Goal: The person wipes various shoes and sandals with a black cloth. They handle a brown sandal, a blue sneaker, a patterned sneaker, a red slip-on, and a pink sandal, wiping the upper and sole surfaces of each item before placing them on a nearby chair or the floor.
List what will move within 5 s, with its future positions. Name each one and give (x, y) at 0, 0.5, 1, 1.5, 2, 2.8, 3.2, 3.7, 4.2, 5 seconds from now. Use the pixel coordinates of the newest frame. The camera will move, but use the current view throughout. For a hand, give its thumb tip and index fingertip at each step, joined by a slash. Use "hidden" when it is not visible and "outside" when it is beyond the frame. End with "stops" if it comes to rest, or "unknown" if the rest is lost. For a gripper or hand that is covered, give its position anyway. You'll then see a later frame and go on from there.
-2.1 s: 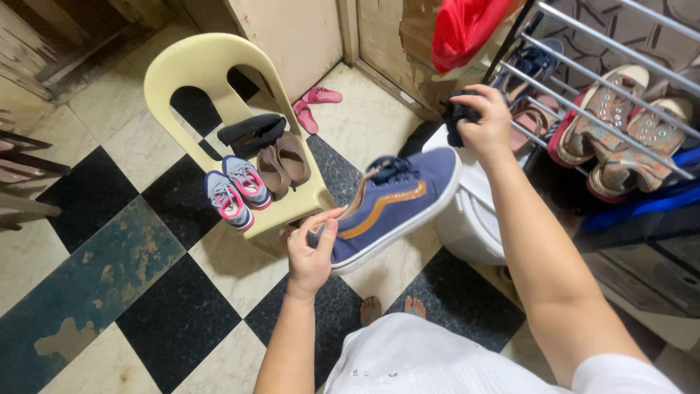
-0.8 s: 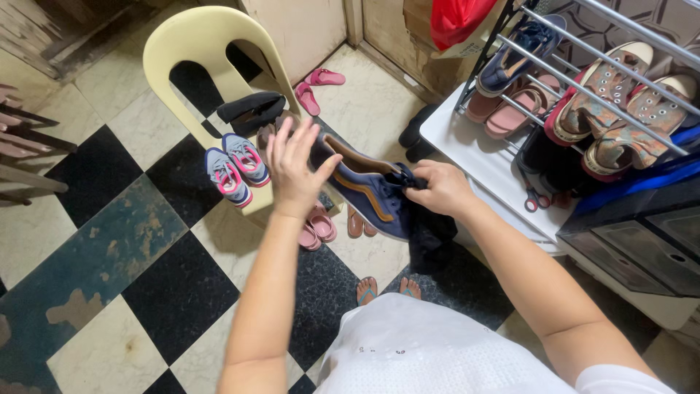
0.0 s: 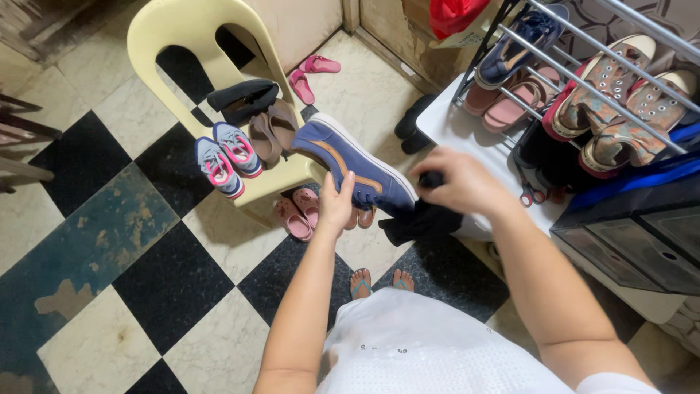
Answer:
black cloth: (424, 219) (334, 156) (393, 195) (384, 227) (363, 132) (384, 191) (356, 210) (368, 213) (439, 183) (518, 195)
blue sneaker with tan stripe: (352, 166) (336, 158) (296, 146) (271, 144) (353, 199) (287, 199) (275, 186) (278, 169) (286, 174) (286, 174)
left hand: (352, 175)/(348, 171) (332, 177)/(336, 163) (292, 159)/(299, 148) (260, 157)/(275, 152) (354, 194)/(347, 188) (290, 204)/(289, 203) (285, 190)/(288, 188) (278, 179)/(283, 172) (376, 150)/(374, 131) (494, 101)/(488, 90)
right hand: (418, 195)/(413, 174) (346, 178)/(327, 141) (398, 184)/(384, 153) (389, 231)/(375, 207) (376, 144)/(363, 113) (386, 192)/(383, 176) (362, 216)/(362, 203) (373, 219)/(377, 203) (451, 183)/(459, 174) (524, 207)/(537, 189)

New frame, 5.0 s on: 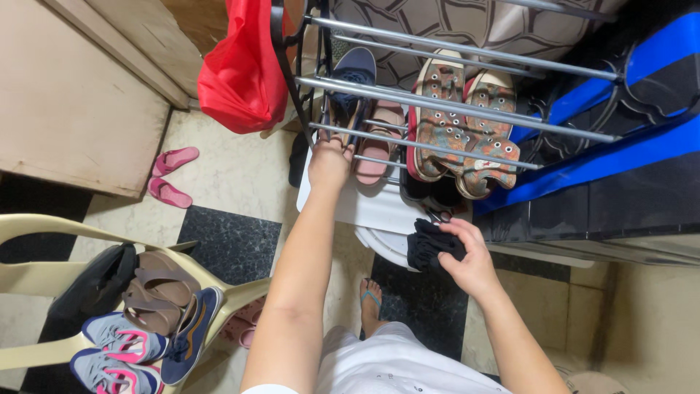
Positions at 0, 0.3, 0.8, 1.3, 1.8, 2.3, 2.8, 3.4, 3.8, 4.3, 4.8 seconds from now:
black cloth: (431, 246) (434, 230) (401, 243) (350, 332) outside (335, 272) (270, 308) (335, 273) outside (356, 348) (337, 361)
blue sneaker with tan stripe: (347, 96) (356, 147) (304, 262) (294, 315) (316, 337) (285, 337) (272, 350) (262, 362) (254, 376) outside (267, 391)
left hand: (352, 148)/(339, 138) (342, 184)/(337, 186) (281, 238)/(296, 243) (259, 298)/(281, 285) (279, 309)/(306, 291) (251, 329)/(269, 305) (291, 305)/(299, 291) (243, 363)/(249, 328) (268, 349)/(266, 312) outside/(220, 367) (194, 385)/(218, 356)
right hand: (442, 255)/(443, 229) (447, 232)/(445, 213) (428, 242)/(421, 222) (370, 322)/(361, 305) (330, 393)/(300, 387) (366, 266)/(348, 255) (305, 298)/(282, 286) (324, 238)/(318, 212) (276, 389)/(241, 381) (353, 336)/(336, 331) (332, 354)/(316, 347)

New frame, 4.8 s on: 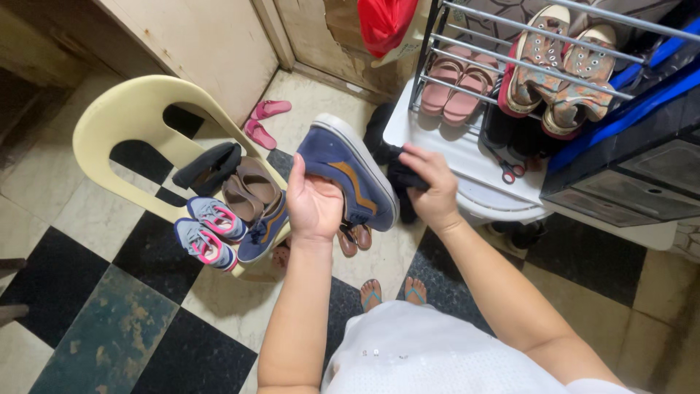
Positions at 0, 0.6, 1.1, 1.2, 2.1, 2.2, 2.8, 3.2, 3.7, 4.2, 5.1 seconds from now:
black cloth: (402, 175) (398, 187) (410, 210) (419, 176) (366, 164) (377, 169) (374, 186) (355, 200) (361, 192) (363, 196) (437, 179)
blue sneaker with tan stripe: (348, 175) (353, 180) (309, 134) (322, 137) (319, 180) (344, 192) (336, 181) (350, 155) (358, 218) (364, 211) (379, 200)
left hand: (296, 158)/(320, 143) (313, 159)/(330, 146) (252, 135)/(277, 127) (264, 131)/(291, 120) (326, 159)/(357, 158) (334, 167)/(352, 178) (315, 171)/(331, 172) (327, 166)/(336, 177) (355, 208)/(344, 211) (355, 223)/(342, 224) (360, 288)/(353, 285)
right hand: (398, 176)/(394, 151) (396, 178)/(393, 155) (409, 199)/(402, 180) (429, 169)/(422, 140) (377, 189)/(363, 164) (389, 174)/(375, 159) (386, 169)/(373, 158) (359, 225)/(351, 212) (382, 214)/(373, 195) (379, 223)/(366, 205) (426, 148)/(415, 155)

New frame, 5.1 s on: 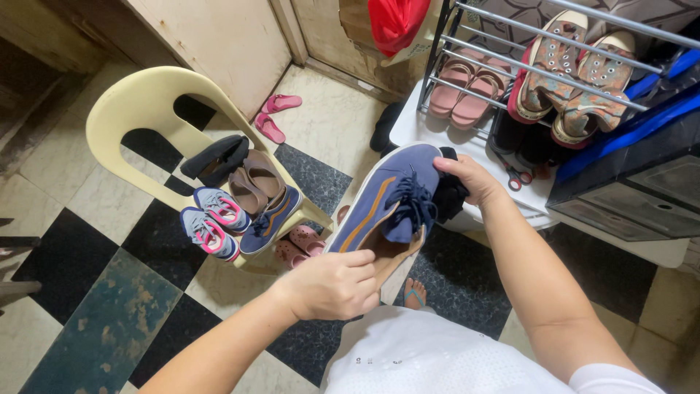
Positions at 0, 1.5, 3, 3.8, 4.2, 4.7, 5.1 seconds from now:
black cloth: (451, 188) (361, 161) (406, 153) (383, 180) (376, 146) (428, 119) (419, 146)
blue sneaker with tan stripe: (388, 208) (334, 207) (315, 177) (324, 186) (337, 201) (339, 196) (347, 213)
left hand: (364, 299)/(356, 296) (346, 188)/(376, 170) (276, 198)/(309, 164) (332, 190)/(351, 169) (403, 203)/(388, 182) (390, 213)/(369, 180) (408, 225)/(383, 194)
right hand: (441, 157)/(429, 163) (379, 190)/(355, 160) (424, 158)/(411, 138) (398, 201)/(385, 191) (397, 170)/(374, 158) (427, 134)/(409, 122) (422, 151)/(402, 139)

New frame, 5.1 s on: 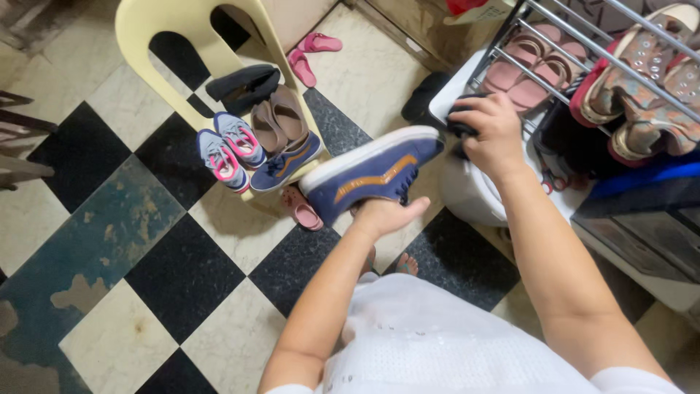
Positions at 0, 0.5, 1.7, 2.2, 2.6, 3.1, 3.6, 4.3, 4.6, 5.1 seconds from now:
black cloth: (464, 123) (456, 174) (402, 227) (390, 222) (376, 220) (365, 244) (354, 269) (452, 194) (530, 221) (572, 220)
blue sneaker with tan stripe: (370, 175) (343, 208) (277, 144) (332, 188) (307, 250) (285, 275) (282, 240) stops
left hand: (427, 203)/(409, 165) (325, 191)/(338, 188) (261, 128)/(257, 125) (317, 191)/(320, 188) (307, 248)/(309, 250) (286, 277)/(285, 275) (295, 296)/(297, 292) (447, 175)/(453, 176) (537, 175)/(535, 197) (559, 168)/(558, 122)
right hand: (465, 129)/(449, 111) (454, 169)/(444, 159) (406, 219)/(407, 211) (395, 221)/(395, 207) (380, 219)/(377, 201) (371, 243)/(362, 228) (360, 267)/(355, 247) (472, 203)/(495, 187) (563, 209)/(541, 196) (582, 205)/(580, 190)

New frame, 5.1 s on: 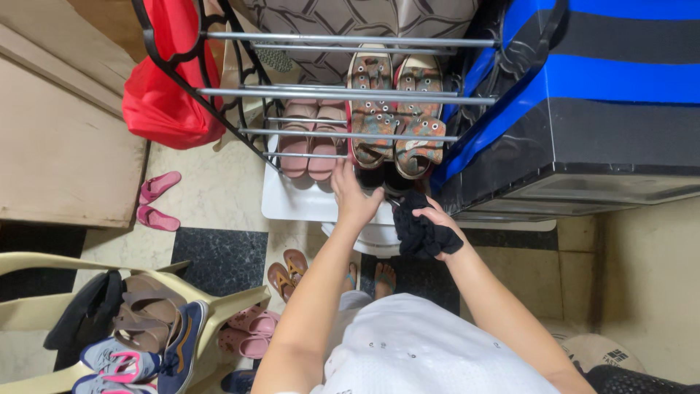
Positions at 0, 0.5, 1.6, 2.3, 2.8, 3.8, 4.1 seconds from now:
black cloth: (421, 230) (431, 238) (366, 213) (270, 212) (315, 165) (297, 199) (262, 261)
patterned high-top sneaker: (371, 107) (358, 115) (274, 181) (277, 194) (278, 252) (213, 325) (189, 360)
left hand: (380, 191)/(347, 158) (355, 162)/(355, 142) (246, 216)/(269, 199) (257, 237)/(275, 225) (245, 265)/(257, 242) (167, 337)/(190, 309) (164, 368)/(190, 340)
right hand: (417, 214)/(409, 197) (429, 213)/(427, 208) (366, 190)/(353, 193) (282, 234)/(272, 205) (317, 173)/(299, 158) (313, 207)/(290, 195) (281, 286)/(249, 280)

